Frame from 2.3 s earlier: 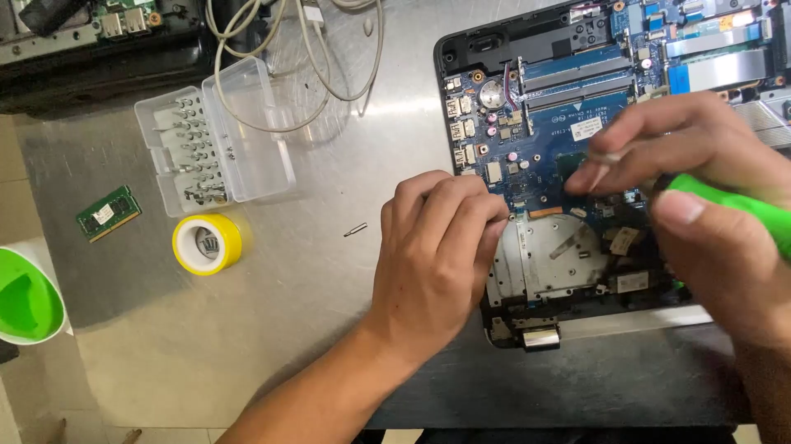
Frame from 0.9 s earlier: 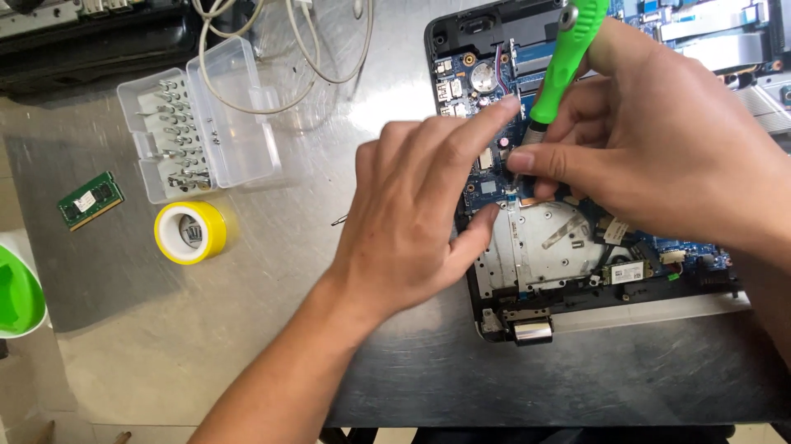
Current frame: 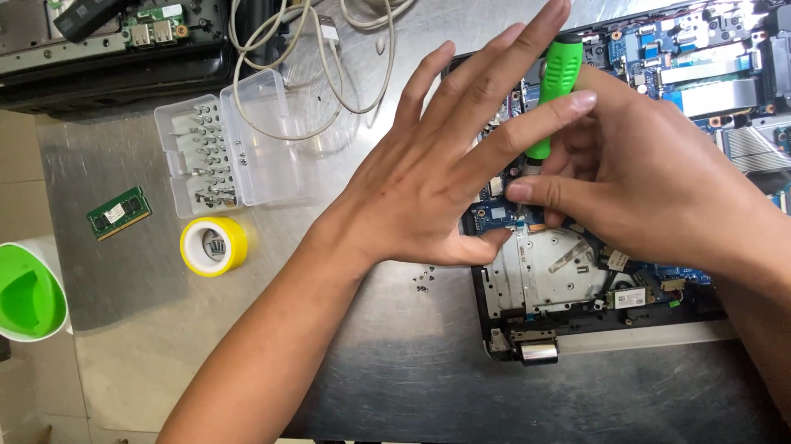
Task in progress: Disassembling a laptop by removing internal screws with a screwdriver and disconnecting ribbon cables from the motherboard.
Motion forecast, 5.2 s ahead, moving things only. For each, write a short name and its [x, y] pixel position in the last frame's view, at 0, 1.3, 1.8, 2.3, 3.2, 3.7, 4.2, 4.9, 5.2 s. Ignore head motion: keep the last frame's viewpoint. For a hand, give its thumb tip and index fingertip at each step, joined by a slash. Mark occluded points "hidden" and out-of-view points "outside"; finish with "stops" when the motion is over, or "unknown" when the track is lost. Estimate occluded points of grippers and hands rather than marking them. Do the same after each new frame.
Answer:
green-handled screwdriver: [548, 117] [550, 120] [550, 120] [551, 122] [740, 67] [640, 280] [556, 282] stops
left hand: [486, 239]/[573, 109] [495, 249]/[581, 92] [503, 250]/[582, 90] [506, 258]/[586, 91] [510, 237]/[573, 122] [489, 183]/[456, 83] [495, 274]/[486, 81] [499, 247]/[491, 78] [500, 248]/[491, 80]
right hand: [510, 195]/[555, 148] [514, 194]/[559, 148] [518, 195]/[555, 147] [517, 193]/[557, 150] [638, 128]/[693, 60] [565, 246]/[576, 218] [530, 228]/[532, 223] [536, 214]/[529, 207] [534, 214]/[531, 209]

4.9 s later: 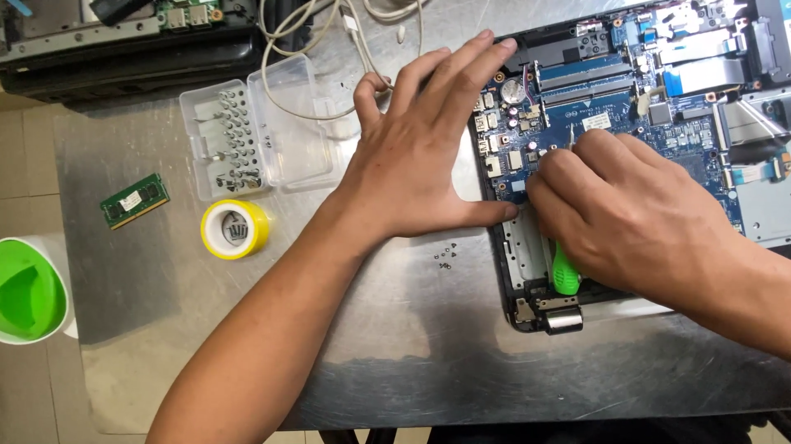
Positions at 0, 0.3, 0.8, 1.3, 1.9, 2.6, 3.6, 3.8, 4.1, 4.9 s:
green-handled screwdriver: [565, 247] [567, 251] [572, 274] [680, 265] [731, 269] [678, 270] [651, 264] [647, 261] [646, 260] [638, 267]
small blue plastic tab: hidden hidden hidden [612, 215] [601, 211] [588, 208] [578, 218] hidden hidden hidden
left hand: [514, 221]/[509, 53] [515, 221]/[508, 55] [510, 219]/[512, 61] [524, 225]/[536, 77] [544, 151]/[540, 136] [543, 236]/[528, 213] [519, 205]/[511, 235] [540, 219]/[518, 241] [522, 193]/[529, 206] [514, 192]/[537, 192]
right hand: [548, 185]/[542, 179] [547, 184]/[545, 180] [545, 213]/[535, 202] [612, 236]/[623, 192] [643, 224]/[648, 201] [610, 240]/[603, 199] [591, 239]/[589, 208] [589, 245]/[586, 207] [589, 237]/[588, 206] [585, 242]/[580, 216]

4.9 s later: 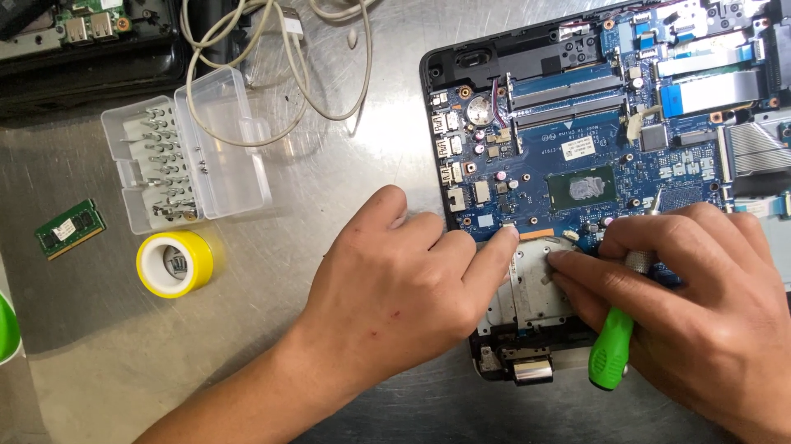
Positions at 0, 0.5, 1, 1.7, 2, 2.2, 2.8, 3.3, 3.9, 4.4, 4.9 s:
green-handled screwdriver: [619, 321] [623, 320] [625, 317] [622, 319] [621, 318] [619, 318] [622, 320] [618, 320] [628, 331] [614, 394] [599, 292]
left hand: [479, 232]/[505, 232] [498, 238]/[503, 230] [494, 230]/[491, 231] [510, 242]/[468, 235] [502, 231]/[490, 226] [490, 227]/[498, 227] [480, 221]/[489, 233] [489, 222]/[489, 229] [489, 223]/[488, 238] [443, 218]/[440, 281] [454, 211]/[437, 280]
right hand: [563, 283]/[556, 256] [563, 291]/[573, 258] [561, 287]/[572, 257] [560, 292]/[572, 257] [560, 289]/[570, 256] [561, 284]/[572, 256] [559, 289]/[572, 260] [559, 288]/[562, 255] [571, 292]/[569, 265] [546, 365]/[544, 324] [533, 256]/[543, 222]

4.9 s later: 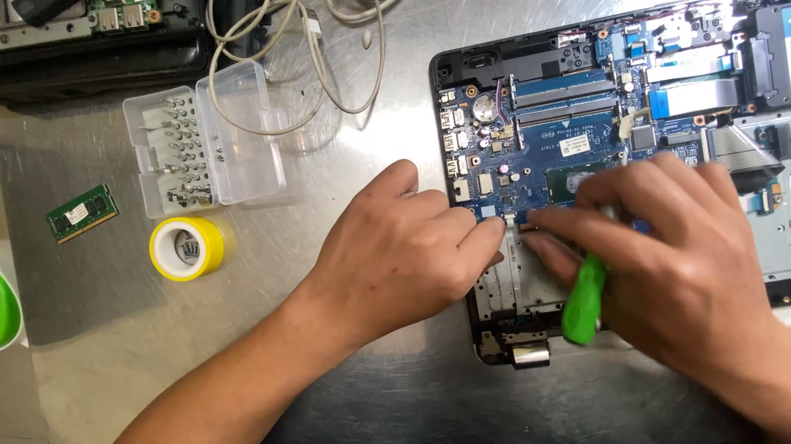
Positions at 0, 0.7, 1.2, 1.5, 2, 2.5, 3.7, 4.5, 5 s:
green-handled screwdriver: [591, 277] [603, 286] [573, 317] [571, 324] [574, 324] [576, 315] [577, 298] [611, 298] [664, 297]
left hand: [459, 199]/[442, 263] [441, 206]/[437, 264] [495, 225]/[453, 253] [501, 229]/[453, 252] [470, 209]/[471, 241] [496, 216]/[468, 254] [466, 208]/[450, 264] [472, 200]/[467, 240] [486, 204]/[475, 234]
right hand: [530, 245]/[540, 213] [540, 262]/[552, 229] [520, 287]/[511, 241] [520, 287]/[509, 249] [519, 289]/[516, 254] [519, 293]/[536, 267] [526, 250]/[512, 216] [554, 267]/[557, 241] [591, 253]/[595, 230]

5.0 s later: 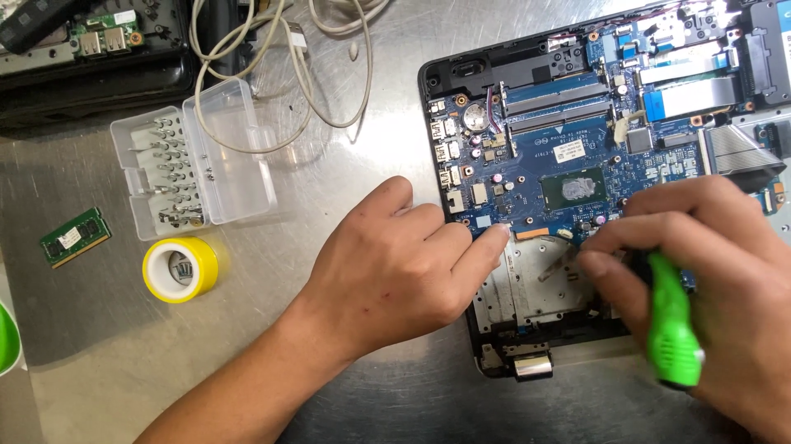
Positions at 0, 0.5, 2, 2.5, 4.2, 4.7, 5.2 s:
green-handled screwdriver: [667, 306] [751, 278] [786, 306] [709, 365] outside hidden hidden
narrow white ribbon cable: [512, 276] [513, 276] [509, 282] [513, 278] [529, 277] stops
small blue plastic tab: hidden hidden hidden hidden [664, 331] [516, 270] [544, 322]
left hand: [481, 216]/[470, 247] [471, 211]/[479, 237] [497, 236]/[442, 271] [489, 232]/[453, 290] [679, 348]/[661, 324] [506, 280]/[504, 279] [540, 331]/[527, 315]
right hand: [591, 261]/[594, 238] [646, 233]/[665, 210] [637, 264]/[634, 249] [595, 318]/[597, 306] [660, 343]/[653, 333] unknown

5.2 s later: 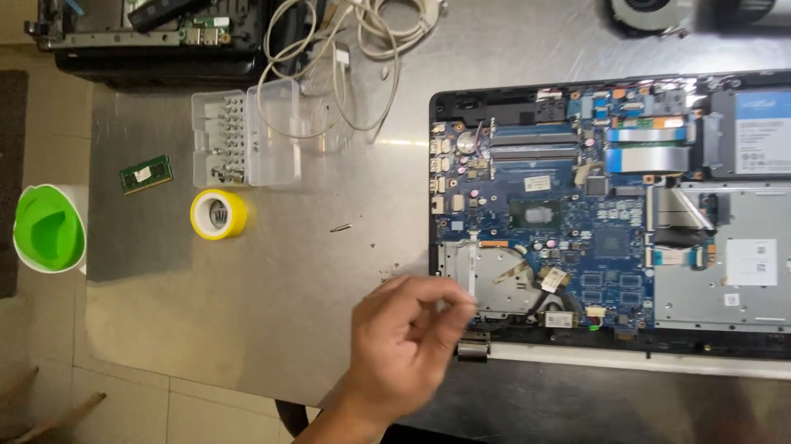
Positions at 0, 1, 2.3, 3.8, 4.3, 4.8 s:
small blue plastic tab: [476, 306] [490, 249] hidden hidden [490, 230] [493, 228]
left hand: [469, 310]/[468, 300] [433, 233]/[449, 242] [441, 237]/[452, 245] [421, 240]/[454, 247] [425, 239]/[458, 244] [419, 238]/[463, 240]
right hand: [678, 355]/[689, 321] [502, 266]/[507, 243] [488, 252]/[494, 240] [485, 247]/[490, 237] [495, 240]/[502, 229] [498, 237]/[505, 223]

